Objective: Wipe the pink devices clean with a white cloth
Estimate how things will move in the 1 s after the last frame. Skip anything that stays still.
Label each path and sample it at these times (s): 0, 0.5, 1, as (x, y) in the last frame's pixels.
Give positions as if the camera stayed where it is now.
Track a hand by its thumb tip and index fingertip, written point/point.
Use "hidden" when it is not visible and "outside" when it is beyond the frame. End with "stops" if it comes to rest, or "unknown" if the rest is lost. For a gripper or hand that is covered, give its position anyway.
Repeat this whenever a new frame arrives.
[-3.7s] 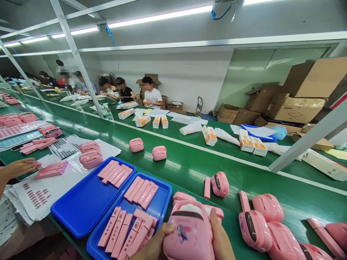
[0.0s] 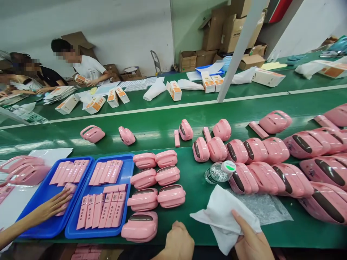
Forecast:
white cloth: (223, 217) (222, 209) (212, 207)
left hand: (179, 236)/(181, 233) (175, 230)/(179, 228) (164, 257)/(169, 227)
right hand: (231, 209)/(232, 198) (225, 202)/(225, 192) (215, 206)/(214, 190)

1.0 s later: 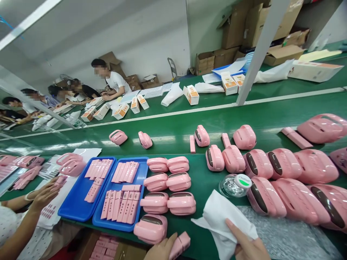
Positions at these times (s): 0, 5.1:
pink rectangular stick: (179, 246) (140, 146)
left hand: outside/(178, 234) (195, 221)/(199, 220)

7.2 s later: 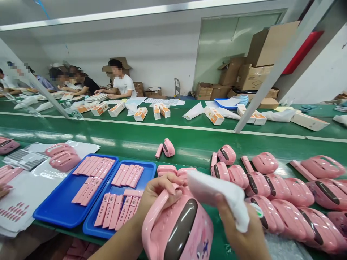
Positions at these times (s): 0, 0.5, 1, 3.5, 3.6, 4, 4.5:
white cloth: (220, 194) hidden hidden (163, 213) (167, 210) (195, 186) (190, 180)
pink device with handle: (179, 227) (143, 206) (155, 214) (176, 189) (172, 187) (166, 183) (170, 185)
left hand: (180, 193)/(172, 193) (160, 186)/(154, 184) (160, 183)/(156, 177) (161, 179)/(165, 169) (159, 177)/(163, 168) (153, 166)/(163, 165) unknown

